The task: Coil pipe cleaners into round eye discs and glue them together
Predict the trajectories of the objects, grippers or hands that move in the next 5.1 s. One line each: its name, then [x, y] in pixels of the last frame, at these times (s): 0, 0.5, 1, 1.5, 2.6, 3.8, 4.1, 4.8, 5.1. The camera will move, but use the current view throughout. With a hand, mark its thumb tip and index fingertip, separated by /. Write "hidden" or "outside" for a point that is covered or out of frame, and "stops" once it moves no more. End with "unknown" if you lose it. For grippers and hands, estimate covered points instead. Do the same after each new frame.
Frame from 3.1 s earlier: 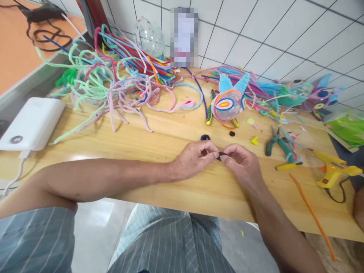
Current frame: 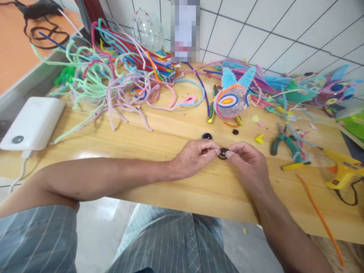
left hand: [218, 151]/[219, 157] [221, 152]/[221, 157] [221, 153]/[223, 156] [222, 153]/[221, 158] [222, 151]/[216, 156] [220, 152]/[217, 155] [222, 154]/[217, 157] [224, 156]/[219, 158] [226, 158]/[221, 161]

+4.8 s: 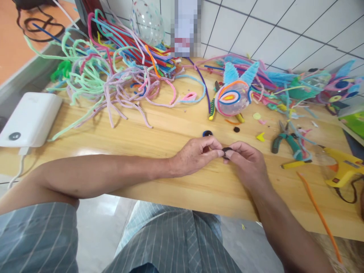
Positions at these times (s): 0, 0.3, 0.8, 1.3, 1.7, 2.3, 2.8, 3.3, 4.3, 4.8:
black pipe cleaner coil: [226, 152] [226, 151] [227, 149] [225, 149] [224, 147] [223, 148] [224, 148] [231, 145] stops
left hand: [225, 153]/[220, 156] [227, 155]/[221, 158] [227, 153]/[219, 156] [229, 154]/[219, 153] [229, 152]/[218, 151] [228, 154]/[217, 153] [230, 159]/[222, 148] [227, 155]/[224, 146] [227, 150]/[220, 152] [231, 150]/[221, 145]
right hand: [224, 151]/[225, 153] [224, 152]/[224, 153] [228, 148]/[228, 151] [227, 150]/[227, 151] [226, 151]/[227, 150] [225, 150]/[226, 151] [225, 150]/[227, 152] [233, 146]/[234, 146] stops

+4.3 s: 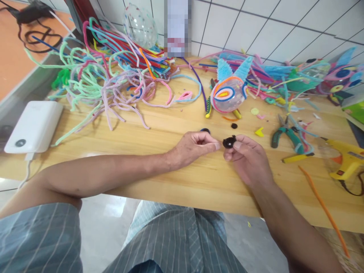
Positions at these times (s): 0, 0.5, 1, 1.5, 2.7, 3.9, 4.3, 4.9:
right hand: [230, 143]/[232, 143] [231, 143]/[232, 142] [223, 148]/[224, 146] [223, 148]/[224, 148] [221, 148]/[224, 149] [221, 148]/[223, 150] [221, 147]/[222, 147] [220, 150]/[225, 138]

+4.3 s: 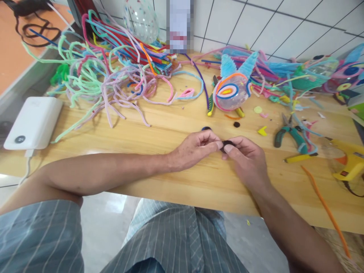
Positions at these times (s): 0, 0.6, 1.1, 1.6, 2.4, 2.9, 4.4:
left hand: [225, 145]/[219, 148] [222, 143]/[216, 147] [226, 144]/[218, 147] [225, 147]/[217, 150] [228, 152]/[218, 149] [227, 152]/[221, 149] [228, 146]/[220, 147]
right hand: [223, 146]/[224, 146] [222, 148]/[227, 137] [226, 146]/[228, 138] [224, 147]/[228, 145] [223, 149]/[224, 146] [225, 147]/[227, 144] [226, 145]/[230, 142]

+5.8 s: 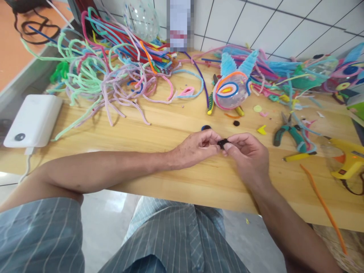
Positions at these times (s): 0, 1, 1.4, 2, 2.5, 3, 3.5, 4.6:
black pipe cleaner coil: [222, 143] [224, 145] [225, 146] [227, 146] [230, 145] [230, 145] [232, 146] [226, 146]
left hand: [225, 149]/[221, 147] [225, 141]/[219, 147] [223, 140]/[218, 145] [222, 142]/[215, 145] [221, 135]/[216, 146] [224, 144]/[217, 147] [225, 136]/[208, 151] [227, 152]/[221, 153]
right hand: [223, 144]/[228, 142] [224, 145]/[229, 142] [224, 146]/[229, 143] [226, 146]/[231, 142] [229, 145]/[234, 140] [228, 144]/[234, 141] [231, 145]/[236, 141] [226, 145]/[231, 143]

